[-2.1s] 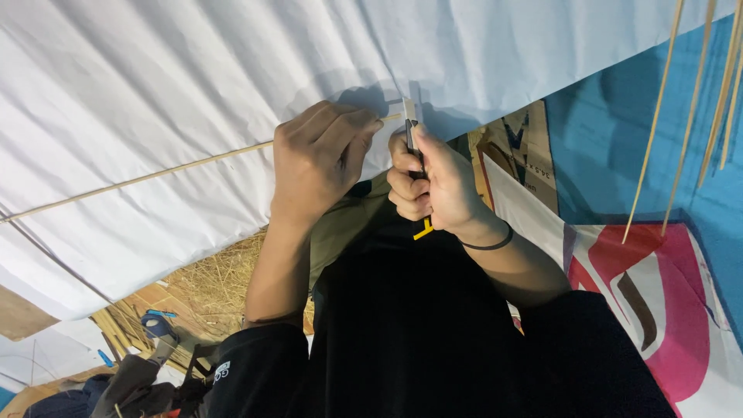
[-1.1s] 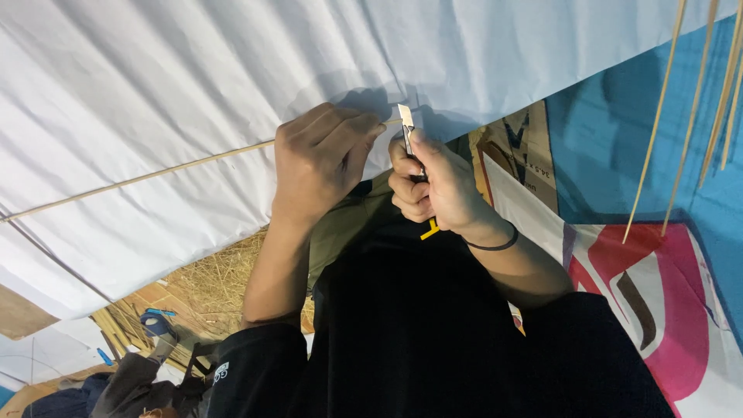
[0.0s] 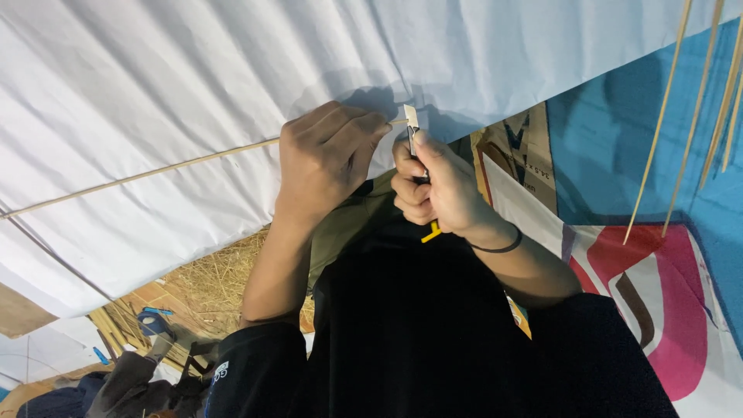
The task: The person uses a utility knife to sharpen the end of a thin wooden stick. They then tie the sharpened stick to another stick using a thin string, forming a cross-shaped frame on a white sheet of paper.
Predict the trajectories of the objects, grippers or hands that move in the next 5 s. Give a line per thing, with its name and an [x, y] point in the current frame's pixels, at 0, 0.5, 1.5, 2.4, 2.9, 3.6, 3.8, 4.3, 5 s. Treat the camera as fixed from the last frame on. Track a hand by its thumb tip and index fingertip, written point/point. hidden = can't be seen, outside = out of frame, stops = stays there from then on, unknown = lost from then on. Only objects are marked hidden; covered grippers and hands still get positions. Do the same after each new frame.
cross-shaped wooden stick frame: [176, 166] [176, 166] [163, 173] [96, 298] [114, 254] [124, 209] [127, 202] [99, 324] [75, 359]
black and yellow utility knife: [419, 165] [418, 166] [420, 168] [505, 90] [511, 6] outside stops
thin gray string: hidden hidden hidden hidden hidden outside outside outside [346, 84]
left hand: [381, 118]/[385, 127] [380, 116]/[385, 125] [384, 119]/[388, 125] [373, 287]/[374, 291] [380, 314]/[364, 295] [362, 275]/[349, 247] [364, 260]/[341, 245] [342, 269]/[315, 266] [277, 245]/[255, 244]
right hand: [422, 127]/[416, 172] [419, 129]/[412, 172] [424, 129]/[420, 174] [498, 85]/[503, 74] [514, 8]/outside outside outside outside [361, 76]/[367, 73]

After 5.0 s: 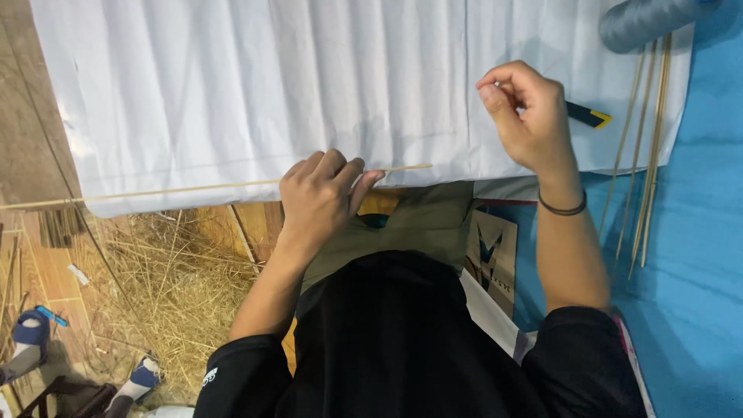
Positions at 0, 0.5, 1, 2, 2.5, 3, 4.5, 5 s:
cross-shaped wooden stick frame: [192, 189] [217, 180] [225, 176] [217, 166] [215, 152] [229, 141] [250, 145] [243, 152]
thin gray string: [475, 88] [441, 155] [446, 155] hidden hidden [584, 40] [390, 40] [482, 73]
left hand: [381, 170]/[356, 173] [379, 162]/[362, 157] [382, 160]/[365, 157] [370, 133]/[348, 135] [374, 137]/[353, 139] [386, 145]/[365, 147] [433, 153]/[420, 157] [426, 134]/[420, 140]
right hand: [486, 86]/[482, 91] [452, 151]/[445, 158] [459, 149]/[451, 156] unknown

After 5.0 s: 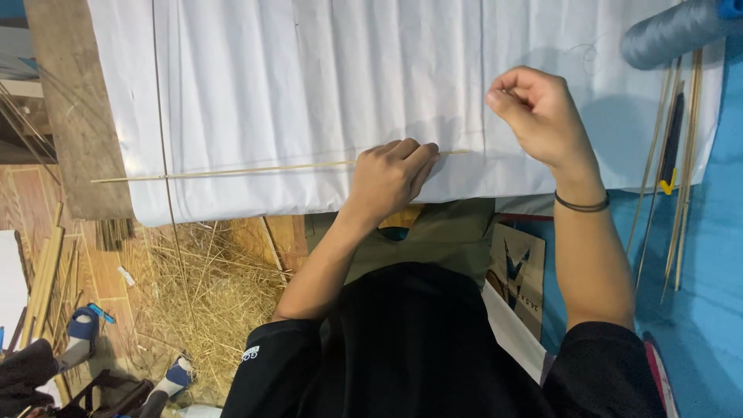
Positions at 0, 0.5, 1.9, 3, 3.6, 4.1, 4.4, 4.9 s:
cross-shaped wooden stick frame: [261, 170] [275, 171] [281, 169] [267, 163] [251, 140] [275, 126] [328, 130] [320, 126]
thin gray string: [489, 93] [481, 148] [462, 160] [465, 183] [447, 216] [438, 224] [432, 234] [415, 255]
left hand: [432, 152]/[426, 158] [434, 160]/[434, 160] [434, 156]/[431, 156] [432, 189]/[425, 194] [415, 191]/[406, 199] [410, 207]/[400, 207] [404, 216]/[391, 215] [365, 230]/[361, 236]
right hand: [490, 94]/[491, 103] [484, 146]/[483, 147] [466, 158]/[462, 163] [472, 180]/[468, 184] [451, 220]/[448, 222] [441, 225]/[440, 226] [442, 229]/[443, 234] [417, 257]/[423, 262]

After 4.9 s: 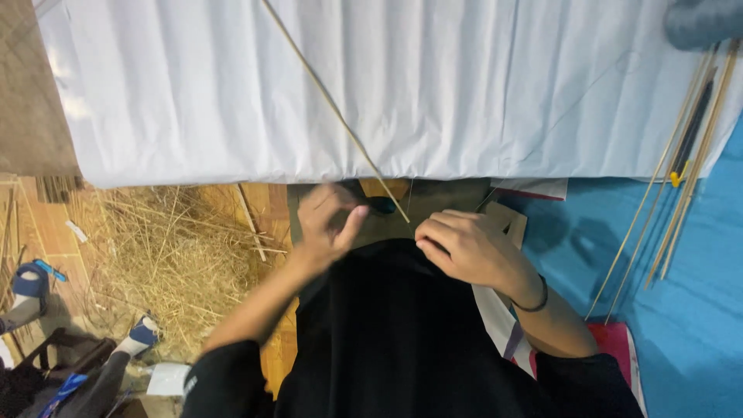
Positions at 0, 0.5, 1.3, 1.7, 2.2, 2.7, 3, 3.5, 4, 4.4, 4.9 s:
cross-shaped wooden stick frame: [316, 81] [308, 62] [309, 74] [322, 104] [325, 117] [324, 118] [325, 121] [326, 125] [322, 124] [323, 127] [317, 128]
thin gray string: [414, 236] [401, 230] [384, 242] [378, 259] [385, 260] [385, 262] [386, 260] [384, 263] [381, 258] [379, 256] [393, 250]
left hand: [363, 208]/[357, 213] [394, 215]/[399, 217] [383, 220]/[387, 219] [380, 229]/[381, 219] stops
right hand: [418, 239]/[423, 244] [405, 247]/[410, 247] [376, 269]/[390, 272] [383, 271]/[390, 269] [394, 272]/[400, 274] [395, 268]/[404, 273] [394, 272]/[403, 275] [394, 276]/[394, 274] [383, 274]/[383, 275] [383, 270]/[386, 273] [396, 266]/[403, 271]

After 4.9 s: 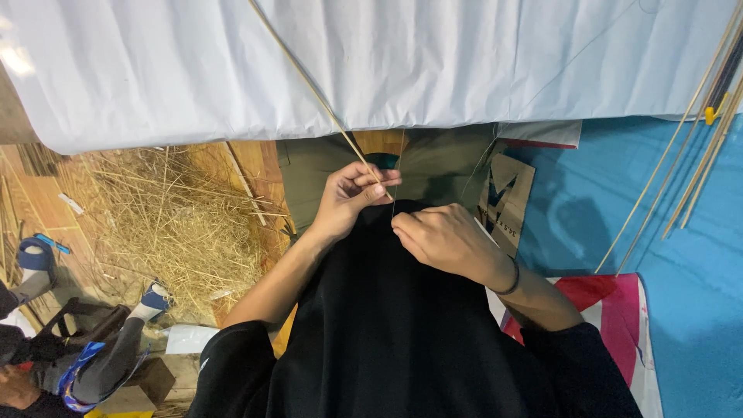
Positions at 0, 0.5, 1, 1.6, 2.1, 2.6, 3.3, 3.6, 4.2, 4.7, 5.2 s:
cross-shaped wooden stick frame: [302, 72] [301, 74] [292, 71] [246, 59] [254, 57] [253, 57] [247, 53] [241, 54] [239, 59] [267, 76] [315, 82]
thin gray string: [394, 209] [392, 210] [406, 178] [446, 197] [448, 197] [445, 197] [442, 196] [437, 194] [428, 193] [410, 217] [417, 212]
left hand: [384, 186]/[382, 178] [385, 188]/[383, 178] [395, 190]/[390, 177] [426, 181]/[408, 160] [429, 182]/[409, 158] [427, 181]/[407, 159] [425, 180]/[405, 159] [427, 177]/[406, 156] [421, 172]/[401, 151] [407, 206]/[394, 176] [405, 211]/[400, 183]
right hand: [397, 226]/[405, 231] [398, 228]/[404, 231] [410, 174]/[405, 174] [454, 203]/[443, 210] [456, 208]/[446, 210] [452, 206]/[442, 211] [446, 204]/[440, 211] [438, 206]/[431, 209] [429, 201]/[423, 212] [408, 229]/[422, 245] [408, 233]/[420, 251]

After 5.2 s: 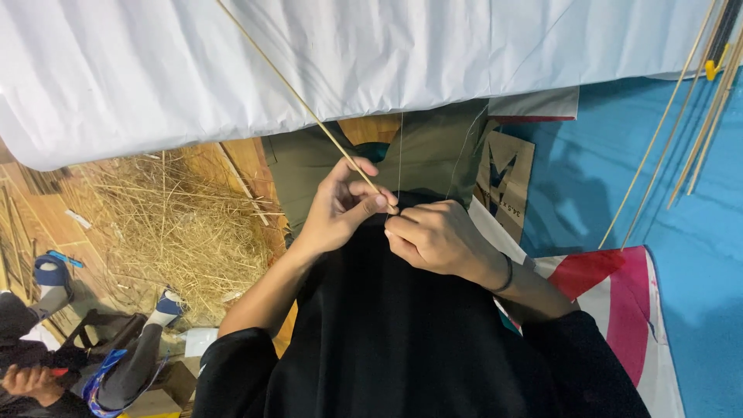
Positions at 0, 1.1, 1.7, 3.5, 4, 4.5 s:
cross-shaped wooden stick frame: [279, 73] [283, 75] [288, 20] outside outside outside
thin gray string: [398, 200] [369, 191] [364, 164] hidden hidden [366, 171]
left hand: [387, 200]/[380, 171] [367, 211]/[369, 189] [349, 212]/[353, 202] [340, 214]/[342, 202] [341, 215]/[343, 204] [348, 219]/[347, 204]
right hand: [390, 222]/[405, 240] [368, 217]/[385, 226] [345, 0]/[347, 3] unknown

